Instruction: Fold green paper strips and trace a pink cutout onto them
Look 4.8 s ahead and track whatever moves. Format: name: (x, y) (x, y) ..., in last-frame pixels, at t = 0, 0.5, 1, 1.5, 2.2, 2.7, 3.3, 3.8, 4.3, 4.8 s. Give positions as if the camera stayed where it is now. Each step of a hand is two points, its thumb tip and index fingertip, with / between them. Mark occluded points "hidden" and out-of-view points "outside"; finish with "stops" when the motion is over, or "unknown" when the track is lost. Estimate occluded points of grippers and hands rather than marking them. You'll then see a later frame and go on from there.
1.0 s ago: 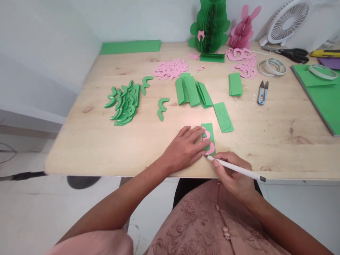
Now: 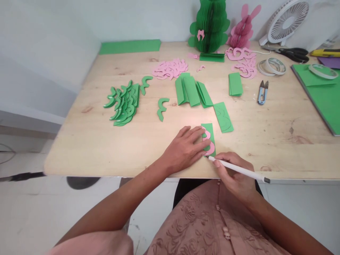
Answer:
white pen: (237, 169) (235, 169) (243, 167) (244, 167) (240, 167) (240, 167) (243, 167) (246, 166) (232, 175) (230, 175)
right hand: (218, 160)/(214, 160) (216, 160)/(213, 160) (221, 159)/(219, 159) (222, 159)/(220, 160) (220, 159)/(217, 160) (220, 159)/(218, 160) (222, 159)/(220, 159) (224, 158)/(220, 151) (220, 160)/(213, 148) (220, 160)/(211, 149)

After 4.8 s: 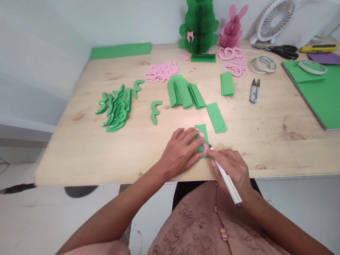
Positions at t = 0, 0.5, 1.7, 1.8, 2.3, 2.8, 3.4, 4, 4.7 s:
white pen: (225, 176) (237, 174) (235, 175) (234, 175) (234, 175) (237, 172) (229, 174) (226, 175) (241, 167)
right hand: (215, 161)/(205, 151) (218, 163)/(211, 160) (215, 163)/(212, 163) (215, 164)/(211, 164) (215, 163)/(212, 163) (217, 162)/(214, 162) (216, 160)/(208, 150) (215, 160)/(207, 150) (220, 159)/(215, 158)

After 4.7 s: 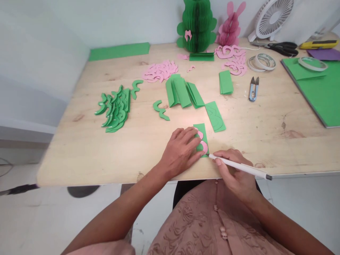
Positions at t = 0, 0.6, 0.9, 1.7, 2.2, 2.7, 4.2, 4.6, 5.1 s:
white pen: (239, 166) (236, 166) (236, 166) (238, 165) (238, 165) (241, 168) (240, 163) (236, 158) (236, 157)
left hand: (203, 150)/(202, 144) (204, 150)/(202, 144) (204, 151)/(202, 144) (203, 151)/(201, 144) (203, 151)/(201, 145) (203, 151)/(201, 145) (197, 159)/(204, 150) stops
right hand: (218, 158)/(214, 157) (216, 159)/(212, 159) (216, 159)/(213, 159) (218, 157)/(214, 158) (218, 157)/(215, 157) (220, 157)/(215, 154) (220, 154)/(212, 146) (217, 151)/(214, 148) (217, 151)/(213, 149)

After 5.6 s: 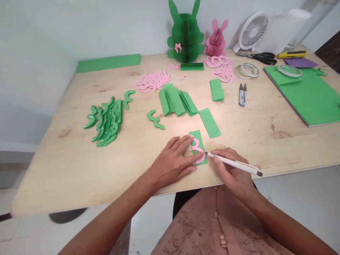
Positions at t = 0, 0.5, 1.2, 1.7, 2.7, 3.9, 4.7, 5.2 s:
white pen: (234, 163) (234, 164) (235, 166) (235, 167) (235, 168) (228, 174) (231, 172) (233, 172)

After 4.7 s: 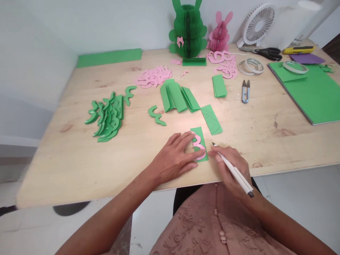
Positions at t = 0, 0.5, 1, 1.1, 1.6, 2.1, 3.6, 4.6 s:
white pen: (233, 169) (235, 169) (237, 163) (237, 163) (237, 163) (238, 164) (219, 179) (219, 178)
right hand: (218, 157)/(211, 150) (217, 158)/(211, 150) (218, 156)/(214, 153) (218, 156)/(214, 153) (218, 155)/(213, 154) (219, 157)/(214, 154) (212, 165)/(201, 156) (213, 166)/(201, 156)

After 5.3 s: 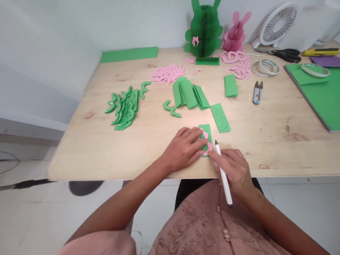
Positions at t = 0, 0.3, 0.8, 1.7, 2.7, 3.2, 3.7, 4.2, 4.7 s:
white pen: (223, 174) (224, 174) (224, 173) (225, 173) (234, 150) (234, 152) (233, 152) (233, 152) (234, 156)
right hand: (218, 162)/(207, 150) (218, 162)/(206, 150) (218, 162)/(206, 151) (217, 162)/(207, 152) (214, 147)/(211, 147) (214, 148)/(211, 148) (215, 148)/(211, 149) (215, 148)/(211, 149) (217, 148)/(212, 143)

